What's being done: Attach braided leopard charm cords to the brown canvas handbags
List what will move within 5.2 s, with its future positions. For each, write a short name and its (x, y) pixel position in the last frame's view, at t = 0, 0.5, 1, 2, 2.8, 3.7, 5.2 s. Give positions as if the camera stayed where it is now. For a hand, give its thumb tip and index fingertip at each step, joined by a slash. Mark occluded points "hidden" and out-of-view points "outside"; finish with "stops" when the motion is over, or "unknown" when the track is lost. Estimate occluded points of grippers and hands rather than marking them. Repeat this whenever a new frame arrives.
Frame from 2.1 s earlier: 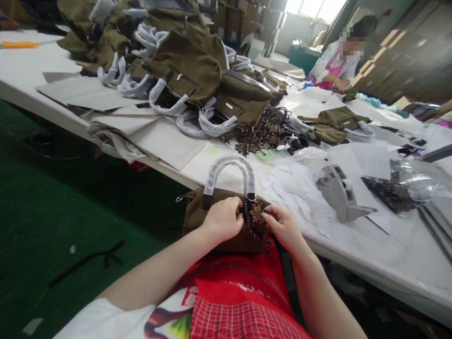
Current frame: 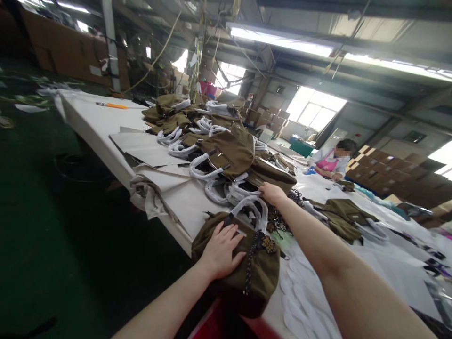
brown canvas handbag with wrapped handles: (270, 175) (326, 205) hidden outside outside outside outside
left hand: (245, 253)/(244, 236) (247, 253)/(247, 238) outside outside (227, 334)/(224, 332) outside outside
right hand: (259, 194)/(259, 193) (348, 168)/(351, 176) outside unknown

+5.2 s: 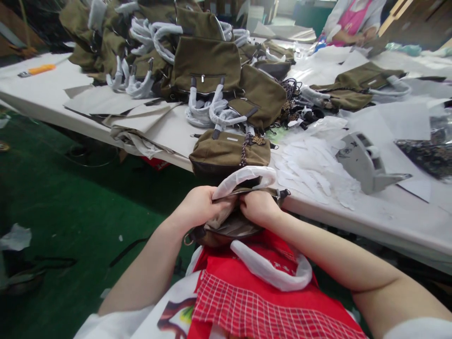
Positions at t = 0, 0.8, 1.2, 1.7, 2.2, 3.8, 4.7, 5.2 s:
brown canvas handbag with wrapped handles: (235, 219) (243, 216) (249, 214) (248, 210) (247, 213) (245, 216) (246, 215) (263, 218)
left hand: (229, 205)/(230, 203) (226, 191)/(230, 191) (230, 194)/(235, 197) (228, 192)/(235, 194) (230, 194)/(236, 196) (246, 197)/(241, 205) (246, 216)/(258, 207) (252, 212)/(250, 212)
right hand: (241, 204)/(243, 207) (237, 224)/(239, 223) (286, 140)/(284, 146) (275, 144)/(279, 143) (273, 145)/(274, 141) (244, 205)/(238, 209) (237, 219)/(236, 224) (258, 210)/(262, 221)

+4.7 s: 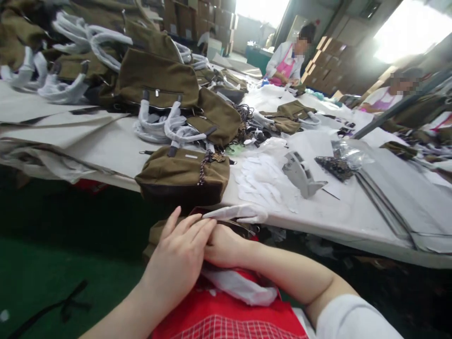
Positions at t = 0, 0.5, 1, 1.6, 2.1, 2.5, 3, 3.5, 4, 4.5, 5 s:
brown canvas handbag with wrapped handles: (205, 240) (221, 240) (217, 242) (228, 231) (227, 232) (226, 233) (217, 240) (215, 238) (212, 240) stops
thin black tag fastener: hidden hidden hidden hidden hidden (359, 222) (252, 213) (233, 209) (227, 218) (223, 226) (221, 224)
left hand: (203, 242)/(216, 229) (210, 235)/(209, 235) unknown
right hand: (195, 246)/(194, 252) (215, 232)/(220, 244) (221, 224)/(213, 231) (289, 209)/(289, 210) (306, 218)/(305, 221) (354, 221)/(353, 228) (272, 212)/(276, 220) (247, 218)/(234, 206) (236, 223)/(235, 233) (231, 228)/(233, 239) (228, 230)/(230, 240)

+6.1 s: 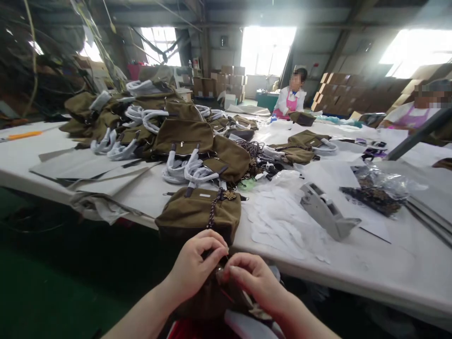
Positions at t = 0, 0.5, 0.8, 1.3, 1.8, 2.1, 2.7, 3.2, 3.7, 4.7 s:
brown canvas handbag with wrapped handles: (215, 297) (227, 270) (231, 271) (238, 274) (209, 280) (202, 285) (197, 293) (192, 290) (190, 291) (192, 294)
coiled dark shoulder strap: hidden hidden hidden (260, 167) (207, 220) (203, 224) stops
thin black tag fastener: (226, 263) (243, 250) (249, 251) (259, 251) (219, 249) (214, 250) (194, 264) (190, 260) stops
left hand: (226, 249)/(226, 261) (266, 181)/(263, 181) (274, 180)/(272, 175) (258, 169)/(259, 165) (202, 242)/(205, 231) (195, 245)/(200, 235) (188, 254)/(187, 233) (184, 258)/(188, 242) (183, 261)/(186, 245) (183, 262)/(190, 252)
right hand: (230, 268)/(225, 277) (251, 265)/(241, 277) unknown

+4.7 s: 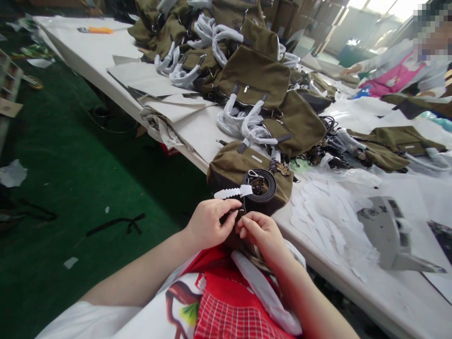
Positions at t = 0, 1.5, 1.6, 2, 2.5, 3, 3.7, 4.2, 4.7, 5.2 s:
brown canvas handbag with wrapped handles: (242, 245) (243, 243) (243, 241) (242, 239) (242, 240) (245, 238) (256, 243) (259, 247) stops
thin black tag fastener: (240, 213) (244, 211) (245, 210) (244, 209) (244, 208) (244, 204) (269, 220) hidden hidden hidden
left hand: (235, 213)/(242, 207) (248, 206)/(248, 214) unknown
right hand: (241, 218)/(240, 228) (245, 217)/(242, 224) (246, 216)/(244, 223) (246, 214)/(244, 222) (246, 214)/(244, 222) (249, 214)/(248, 212) (274, 229)/(267, 231) (271, 231)/(264, 230) (275, 229)/(269, 233) (272, 233)/(265, 232)

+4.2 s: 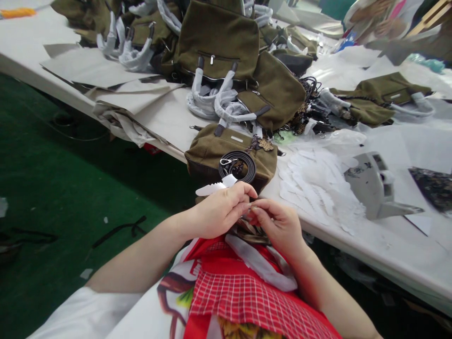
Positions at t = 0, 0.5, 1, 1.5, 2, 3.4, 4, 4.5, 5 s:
brown canvas handbag with wrapped handles: (244, 228) (243, 228) (243, 228) (246, 231) (244, 224) (253, 250) (228, 210) (230, 203) (234, 205)
coiled dark shoulder strap: (237, 168) (237, 169) (236, 168) (237, 170) (238, 178) hidden hidden hidden hidden
braided leopard charm cord: hidden hidden hidden hidden hidden hidden hidden (298, 117) (314, 122)
left hand: (250, 206)/(256, 202) (251, 205)/(252, 211) (250, 206)/(249, 213) (254, 205)/(252, 214) (243, 176)/(230, 166) (210, 252)/(229, 249) (224, 177)/(221, 181) (227, 168)/(223, 175) (218, 179)/(202, 157)
right hand: (254, 210)/(248, 211) (258, 208)/(253, 213) (255, 212)/(248, 213) (254, 211)/(252, 216) (284, 251)/(278, 248) (308, 199)/(290, 207) (289, 145)/(285, 152) (285, 132)/(285, 131) (329, 122)/(325, 124)

